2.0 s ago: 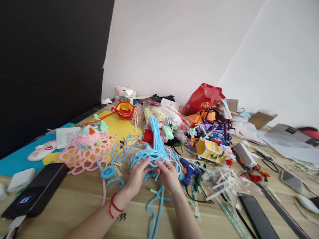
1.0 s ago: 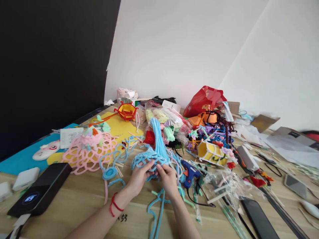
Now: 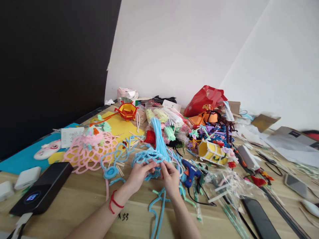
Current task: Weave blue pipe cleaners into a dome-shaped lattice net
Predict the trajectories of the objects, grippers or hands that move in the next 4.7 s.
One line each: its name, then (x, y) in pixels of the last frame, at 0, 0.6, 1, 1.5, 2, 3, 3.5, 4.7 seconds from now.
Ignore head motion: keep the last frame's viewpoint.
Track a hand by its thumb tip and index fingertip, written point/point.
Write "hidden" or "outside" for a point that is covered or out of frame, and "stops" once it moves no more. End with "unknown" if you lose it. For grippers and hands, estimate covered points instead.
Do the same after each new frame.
blue pipe-cleaner lattice dome: (150, 161) (149, 161) (149, 161) (144, 165) stops
left hand: (157, 163)/(156, 163) (157, 165)/(154, 164) (157, 163)/(156, 160) (159, 165)/(158, 163) (157, 163)/(157, 162) (157, 163)/(155, 162) (157, 166)/(160, 166) (161, 171)/(165, 166)
right hand: (161, 163)/(157, 166) (155, 167)/(151, 176) (155, 170)/(152, 177) (159, 173)/(160, 184) (169, 163)/(169, 171) (174, 163)/(173, 158) (163, 168)/(159, 161) (161, 167)/(160, 169)

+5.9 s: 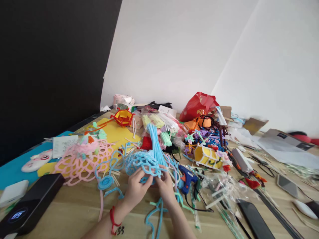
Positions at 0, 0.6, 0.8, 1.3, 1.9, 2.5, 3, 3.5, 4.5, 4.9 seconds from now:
blue pipe-cleaner lattice dome: (143, 165) (151, 161) (151, 162) (149, 164) (148, 162) (151, 162) (150, 161) (149, 164) (145, 163) (141, 163)
left hand: (151, 175)/(155, 173) (146, 179)/(145, 181) (146, 180)/(147, 180) (152, 179)/(154, 188) (151, 169)/(150, 167) (145, 164)/(148, 162) (148, 167)/(149, 166) (149, 167)/(150, 167) (151, 168)/(152, 170) (146, 163)/(145, 166)
right hand: (154, 175)/(156, 167) (162, 174)/(163, 166) (161, 175)/(162, 167) (162, 172)/(163, 167) (157, 176)/(154, 171) (156, 173)/(154, 177) (158, 170)/(160, 177) (159, 170)/(162, 182) (152, 172)/(150, 182) (143, 182)/(142, 179)

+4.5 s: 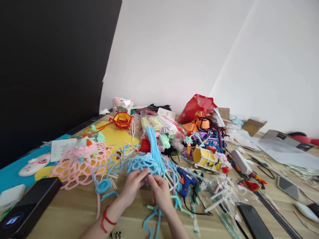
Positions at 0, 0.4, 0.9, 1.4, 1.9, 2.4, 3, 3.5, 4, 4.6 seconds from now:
blue pipe-cleaner lattice dome: (143, 165) (139, 165) (139, 164) (148, 168) (155, 167) (153, 171) (156, 178) (154, 178) (151, 173) (150, 185)
left hand: (149, 170)/(149, 173) (143, 166)/(143, 169) (146, 171)/(145, 174) (156, 188)/(156, 174) (135, 163)/(142, 161) (143, 170)/(145, 163) (143, 175)/(146, 170) (141, 176)/(140, 171) (136, 170)/(136, 171) (135, 174)/(144, 171)
right hand: (149, 174)/(148, 184) (141, 184)/(140, 181) (157, 170)/(144, 179) (161, 171)/(155, 166) (166, 175)/(164, 164) (167, 167)/(160, 164) (167, 173)/(164, 171) (163, 175)/(163, 172) (161, 171)/(163, 176) (162, 177)/(158, 179)

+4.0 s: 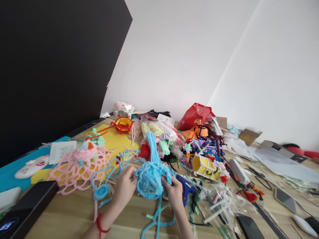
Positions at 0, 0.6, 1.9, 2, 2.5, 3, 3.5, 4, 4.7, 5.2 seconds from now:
blue pipe-cleaner lattice dome: (152, 180) (151, 193) (150, 190) (149, 190) (147, 197) (148, 199) (149, 208) (149, 185) (147, 199) (141, 197)
left hand: (136, 176)/(137, 177) (136, 180)/(145, 177) (136, 178)/(138, 178) (137, 180)/(140, 175) (142, 179)/(146, 176) (142, 180)/(145, 180) (148, 184)/(150, 181) (139, 172)/(139, 169) (143, 180)/(145, 177) (140, 173)/(143, 172)
right hand: (162, 178)/(163, 183) (163, 184)/(159, 186) (166, 179)/(166, 172) (164, 179)/(162, 175) (156, 182)/(157, 179) (157, 182)/(158, 179) (158, 180)/(161, 189) (159, 180)/(157, 182) (159, 182)/(159, 184) (155, 182)/(152, 181)

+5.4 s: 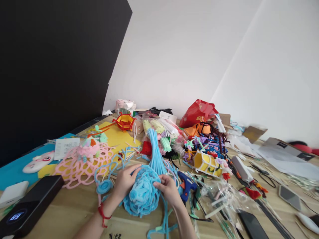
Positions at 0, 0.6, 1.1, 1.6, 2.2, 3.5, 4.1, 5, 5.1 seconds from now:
blue pipe-cleaner lattice dome: (142, 192) (143, 193) (142, 189) (144, 182) (151, 179) (146, 193) (145, 193) (151, 191) (152, 191)
left hand: (139, 168)/(142, 167) (142, 173)/(146, 169) (136, 169)/(142, 166) (135, 166)/(138, 163) (142, 170)/(143, 164) (144, 173)/(147, 167) (143, 171)/(143, 169) (147, 176)/(144, 177) (147, 177)/(143, 180)
right hand: (154, 184)/(156, 183) (154, 180)/(158, 180) (154, 182)/(161, 182) (156, 180)/(159, 182) (164, 174)/(166, 168) (157, 176)/(155, 173) (161, 174)/(160, 173) (162, 175)/(164, 172) (163, 174)/(164, 173)

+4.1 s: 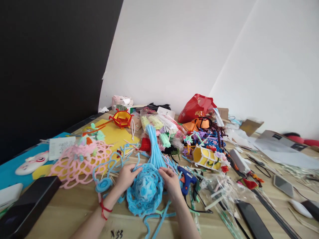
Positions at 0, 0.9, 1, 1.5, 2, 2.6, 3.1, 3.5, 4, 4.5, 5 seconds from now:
blue pipe-cleaner lattice dome: (146, 190) (152, 188) (152, 188) (150, 183) (147, 184) (154, 171) (157, 167) (158, 163) (163, 133) (153, 159) (126, 172)
left hand: (142, 168)/(143, 166) (146, 173)/(143, 175) (146, 174)/(142, 177) (140, 171)/(143, 170) (140, 171)/(141, 169) (145, 175)/(146, 169) (140, 163)/(145, 162) (146, 158)/(159, 158) (149, 131)/(167, 130) (175, 140)/(178, 138) (131, 156)/(128, 155)
right hand: (160, 171)/(159, 169) (162, 171)/(163, 169) (162, 171)/(163, 169) (157, 174)/(159, 172) (157, 174)/(160, 168) (163, 170)/(162, 167) (164, 167)/(162, 164) (165, 163)/(162, 163) (177, 140)/(178, 135) (181, 140)/(183, 134) (162, 152)/(163, 154)

